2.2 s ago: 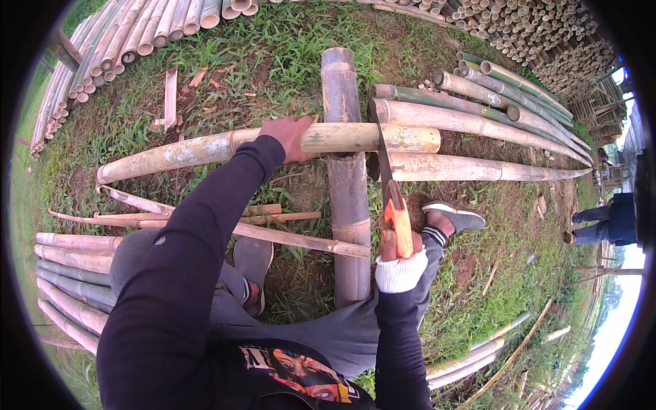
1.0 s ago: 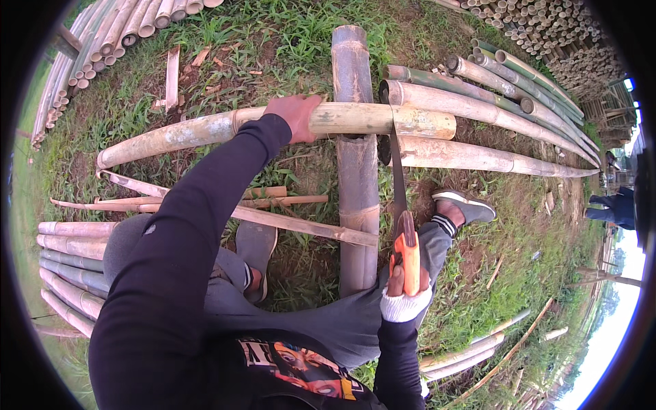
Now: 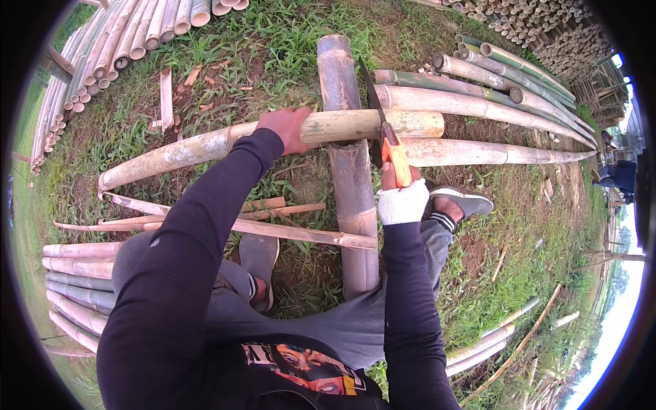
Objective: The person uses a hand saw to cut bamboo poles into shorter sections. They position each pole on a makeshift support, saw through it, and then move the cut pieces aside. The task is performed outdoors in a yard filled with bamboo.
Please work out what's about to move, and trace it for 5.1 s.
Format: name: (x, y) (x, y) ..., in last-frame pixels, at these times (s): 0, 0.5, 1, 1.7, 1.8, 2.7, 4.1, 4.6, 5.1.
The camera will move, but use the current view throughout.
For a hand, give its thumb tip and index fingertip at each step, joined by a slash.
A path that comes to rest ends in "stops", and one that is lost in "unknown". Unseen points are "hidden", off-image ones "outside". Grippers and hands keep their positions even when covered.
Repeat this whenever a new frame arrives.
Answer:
hand saw with orange handle: (385, 125) (383, 116) (387, 146) (384, 123) (392, 170) (388, 156) (389, 171) (382, 133) (382, 127)
right hand: (387, 176)/(396, 179) (386, 164)/(392, 171) (389, 197)/(395, 205) (387, 173)/(392, 181) (389, 218)/(395, 224) (387, 208)/(393, 216) (386, 220)/(393, 222) (382, 182)/(388, 187) (385, 174)/(388, 178)

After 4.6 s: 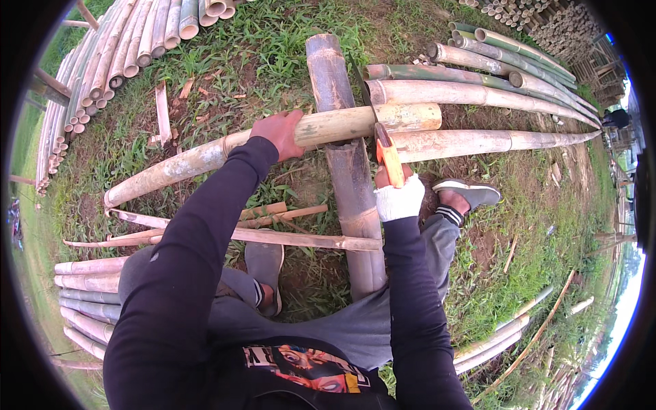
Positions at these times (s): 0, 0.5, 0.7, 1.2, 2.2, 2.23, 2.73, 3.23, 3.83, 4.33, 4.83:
hand saw with orange handle: (379, 129) (378, 123) (385, 154) (385, 188) (392, 201) (392, 205) (393, 202) (386, 148) (430, 183) (426, 187) (426, 187)
yellowish bamboo pole: (238, 143) (239, 142) (238, 144) (267, 137) (239, 142) (237, 140) (238, 139) (236, 139) (243, 138) (251, 138) (309, 115)
short bamboo offcut: hidden hidden hidden hidden hidden hidden hidden (415, 129) (415, 129) (407, 115) (425, 261)
left hand: (300, 150)/(299, 117) (301, 151)/(299, 117) (299, 149)/(299, 113) (279, 144)/(286, 112) (298, 150)/(299, 118) (298, 151)/(300, 118) (302, 149)/(301, 118) (301, 149)/(301, 117) (301, 150)/(301, 116) (299, 151)/(300, 118) (281, 135)/(293, 94)
right hand: (382, 180)/(388, 184) (383, 171)/(388, 175) (383, 197)/(391, 201) (371, 228)/(381, 228) (385, 252)/(395, 252) (388, 264)/(398, 262) (393, 265)/(404, 263) (385, 199)/(390, 205) (387, 219)/(411, 207) (408, 131)/(408, 118) (395, 222)/(379, 216)

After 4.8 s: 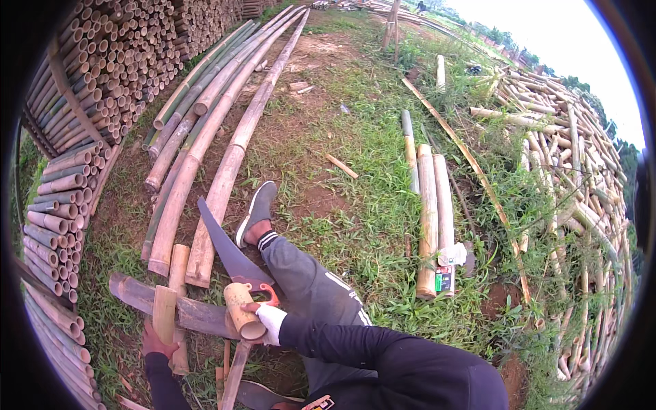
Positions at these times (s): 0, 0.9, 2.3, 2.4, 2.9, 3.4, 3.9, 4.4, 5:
yellowish bamboo pole: (164, 318) (164, 388) (144, 350) (143, 334) (114, 260) hidden hidden hidden hidden
split bamboo slat: (236, 374) (236, 374) (236, 374) (236, 374) (236, 374) (236, 374) (236, 374) (236, 374) (242, 402)
left hand: (173, 344)/(147, 322) outside (144, 336)/(153, 330) (146, 313)/(156, 312) (100, 239)/(103, 241) (167, 378)/(154, 367) (205, 382)/(200, 378) (192, 378)/(187, 373) (248, 398)/(241, 389)
right hand: (243, 300)/(241, 307) (294, 256)/(291, 251) (307, 247)/(304, 229) (329, 250)/(323, 243) (265, 249)/(263, 246) (165, 286)/(158, 266) (273, 313)/(263, 301) (273, 314)/(264, 305) (270, 301)/(276, 293)

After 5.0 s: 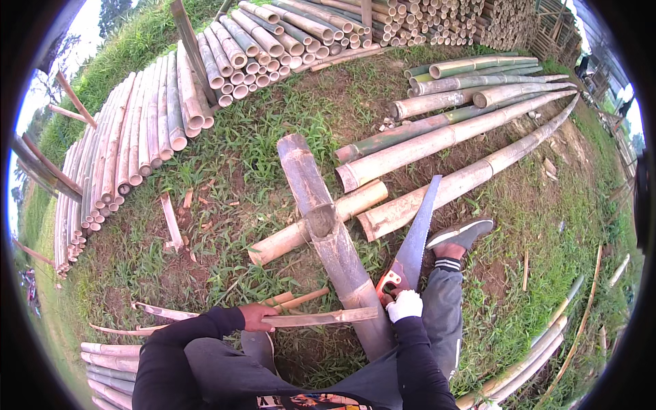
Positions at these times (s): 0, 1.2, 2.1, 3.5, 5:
hand saw with orange handle: (413, 243) (496, 270) (488, 271) stops
long thick pale bamboo pole: (477, 174) (487, 172) (493, 161) (464, 178) (383, 220)
split bamboo slat: (261, 321) (279, 315) stops
left hand: (274, 331)/(276, 316) (382, 237)/(381, 201) (371, 219)/(379, 176) (336, 266)/(339, 219) (156, 311)/(176, 298)
right hand: (387, 298)/(396, 297) (458, 296)/(471, 294) (437, 247)/(443, 244) (402, 210)/(372, 205) (429, 200)/(411, 195)

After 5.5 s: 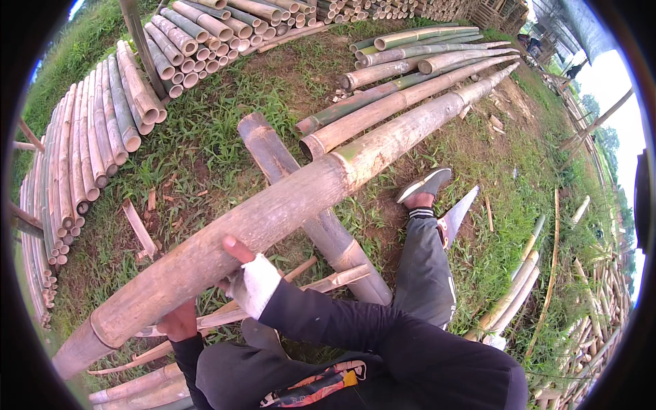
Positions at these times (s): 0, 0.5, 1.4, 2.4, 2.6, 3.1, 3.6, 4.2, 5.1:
long thick pale bamboo pole: (308, 193) (229, 262) (281, 249) stops
split bamboo slat: (231, 314) (231, 314) (193, 326) (210, 287) stops
long thin bamboo strip: (166, 350) (166, 350) (166, 350) (195, 337) (190, 340) (141, 331) (127, 317) (151, 285) (186, 246)
left hand: (150, 331)/(152, 285) (107, 359)/(110, 340) (165, 309)/(161, 314) (221, 328)/(216, 320) (223, 334)/(213, 324) (186, 319)/(168, 310) (190, 292)/(172, 286) (197, 269)/(184, 258) (224, 228)/(223, 211)
right hand: (235, 240)/(224, 237) (312, 205)/(289, 206) (318, 299)/(309, 277) (293, 298)/(279, 277) (297, 289)/(288, 274) (277, 265)/(256, 253) (288, 235)/(274, 219) (296, 210)/(283, 193) (433, 215)/(439, 212)

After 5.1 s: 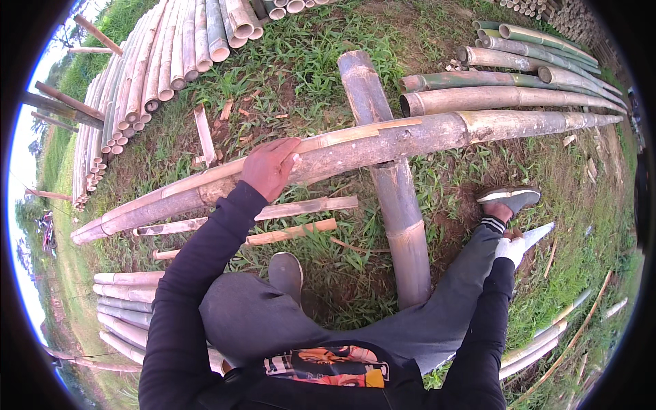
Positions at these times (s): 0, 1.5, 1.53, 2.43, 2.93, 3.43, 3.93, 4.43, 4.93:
hand saw with orange handle: (531, 238) (418, 266) (418, 267) (414, 256) (413, 253) (416, 251) (458, 266) (445, 225) (433, 211)
long thin bamboo strip: (246, 164) (238, 177) (238, 178) (239, 180) (238, 187) (240, 189) (235, 222) (228, 275) (228, 275)
left hand: (292, 158)/(296, 139) (290, 150)/(295, 132) (290, 150)/(295, 131) (290, 147)/(295, 128) (293, 146)/(297, 127) (291, 146)/(296, 127) (276, 189)/(279, 167) (279, 230)/(276, 232) (216, 182)/(229, 170)
right hand: (504, 231)/(510, 230) (425, 339)/(438, 314) (424, 337)/(437, 312) (424, 323)/(434, 302) (424, 321)/(433, 300) (426, 317)/(435, 298) (464, 349)/(464, 324) (460, 306)/(458, 295) (455, 289)/(455, 276)

